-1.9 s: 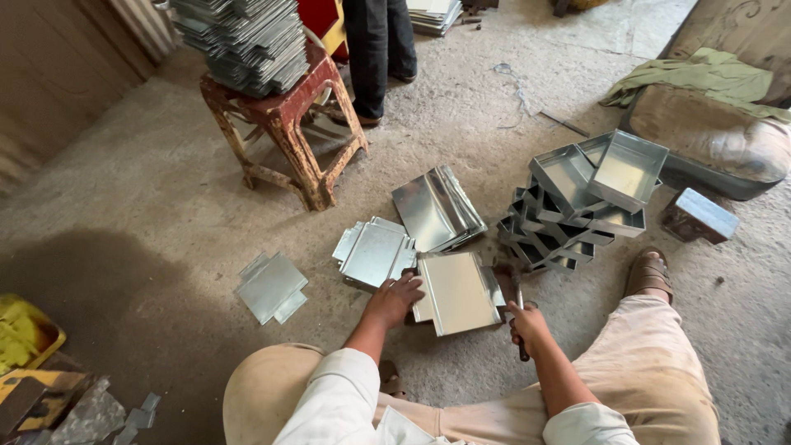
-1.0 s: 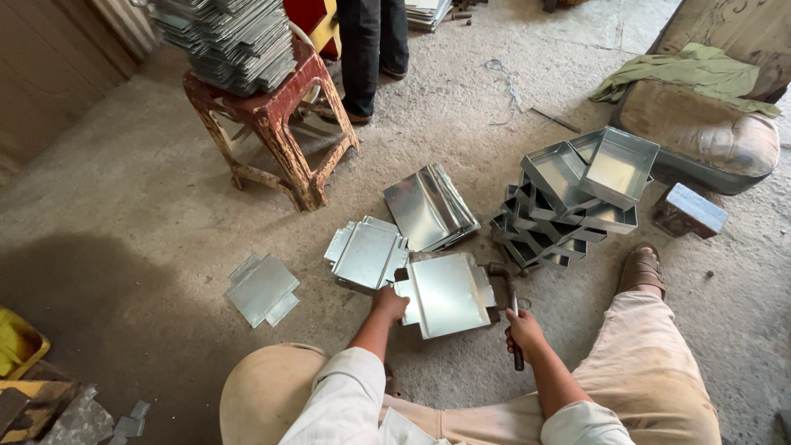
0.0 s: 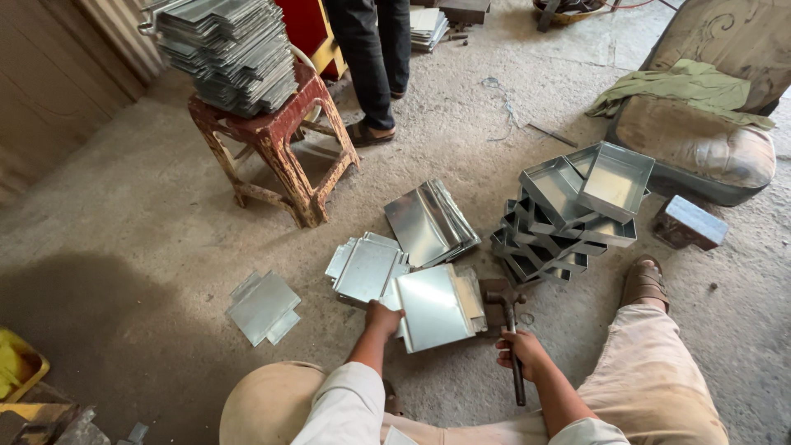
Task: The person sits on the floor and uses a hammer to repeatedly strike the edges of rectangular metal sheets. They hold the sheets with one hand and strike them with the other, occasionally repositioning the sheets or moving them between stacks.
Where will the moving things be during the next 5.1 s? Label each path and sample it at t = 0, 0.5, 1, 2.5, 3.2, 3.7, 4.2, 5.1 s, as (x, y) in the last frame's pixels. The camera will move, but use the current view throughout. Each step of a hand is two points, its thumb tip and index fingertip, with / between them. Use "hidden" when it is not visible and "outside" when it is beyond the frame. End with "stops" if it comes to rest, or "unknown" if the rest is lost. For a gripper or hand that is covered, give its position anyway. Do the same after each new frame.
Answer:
metal hammer: (512, 331) (507, 291) (507, 305) (526, 330) (485, 320) (480, 319) (507, 323) (530, 286)
notched shiny metal sheet: (434, 308) (425, 310) (415, 297) (417, 294) (415, 293) (416, 298) (421, 301) (425, 311)
left hand: (407, 311)/(381, 303) (404, 315)/(371, 308) (394, 304)/(364, 301) (394, 298)/(364, 293) (393, 297)/(369, 295) (394, 303)/(375, 303) (395, 307)/(375, 309) (398, 312)/(374, 313)
right hand: (503, 327)/(502, 333) (509, 313)/(515, 299) (507, 326)/(508, 322) (504, 332)/(506, 328) (487, 337)/(492, 335) (489, 333)/(492, 330) (506, 342)/(502, 331) (517, 311)/(519, 312)

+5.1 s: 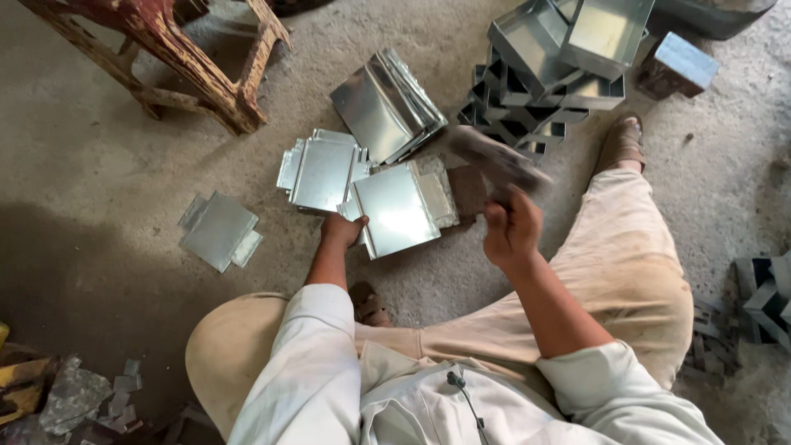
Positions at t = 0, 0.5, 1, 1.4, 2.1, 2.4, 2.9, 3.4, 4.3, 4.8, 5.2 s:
metal hammer: (501, 176) (473, 174) (461, 177) (447, 199) (442, 195) (479, 168) (461, 158) (435, 193) (463, 190) (468, 193) (443, 208)
notched shiny metal sheet: (394, 211) (393, 213) (395, 216) (396, 216) (395, 222) (395, 222) (394, 223) (392, 224) (388, 212) (385, 210) (377, 206)
left hand: (366, 218)/(342, 221) (367, 224)/(339, 225) (367, 227)/(339, 221) (368, 226)/(338, 224) (368, 228)/(337, 225) (368, 230)/(342, 238) (366, 231)/(342, 239) (366, 232)/(337, 235) (362, 220)/(334, 225) (359, 217)/(330, 220) (350, 214)/(322, 215)
right hand: (487, 206)/(490, 206) (470, 200)/(476, 197) (460, 199)/(466, 198) (450, 213)/(457, 207) (450, 212)/(458, 206) (461, 196)/(471, 182) (456, 190)/(458, 176) (440, 202)/(443, 190) (461, 214)/(466, 201) (473, 218)/(475, 204) (457, 227)/(461, 213)

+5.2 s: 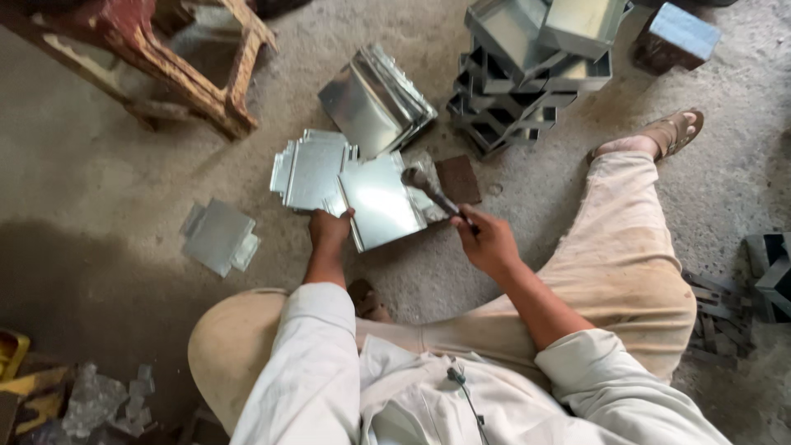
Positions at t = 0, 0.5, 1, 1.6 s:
metal hammer: (442, 201) (447, 207) (486, 222) (484, 220)
notched shiny metal sheet: (379, 201) (375, 196) (364, 179) (395, 197)
left hand: (353, 211)/(325, 214) (348, 209)/(318, 210) (331, 171)/(324, 163) (458, 215)/(446, 186)
right hand: (457, 221)/(460, 206) (460, 228)/(466, 216) (476, 226)/(482, 234) (480, 227)/(482, 236)

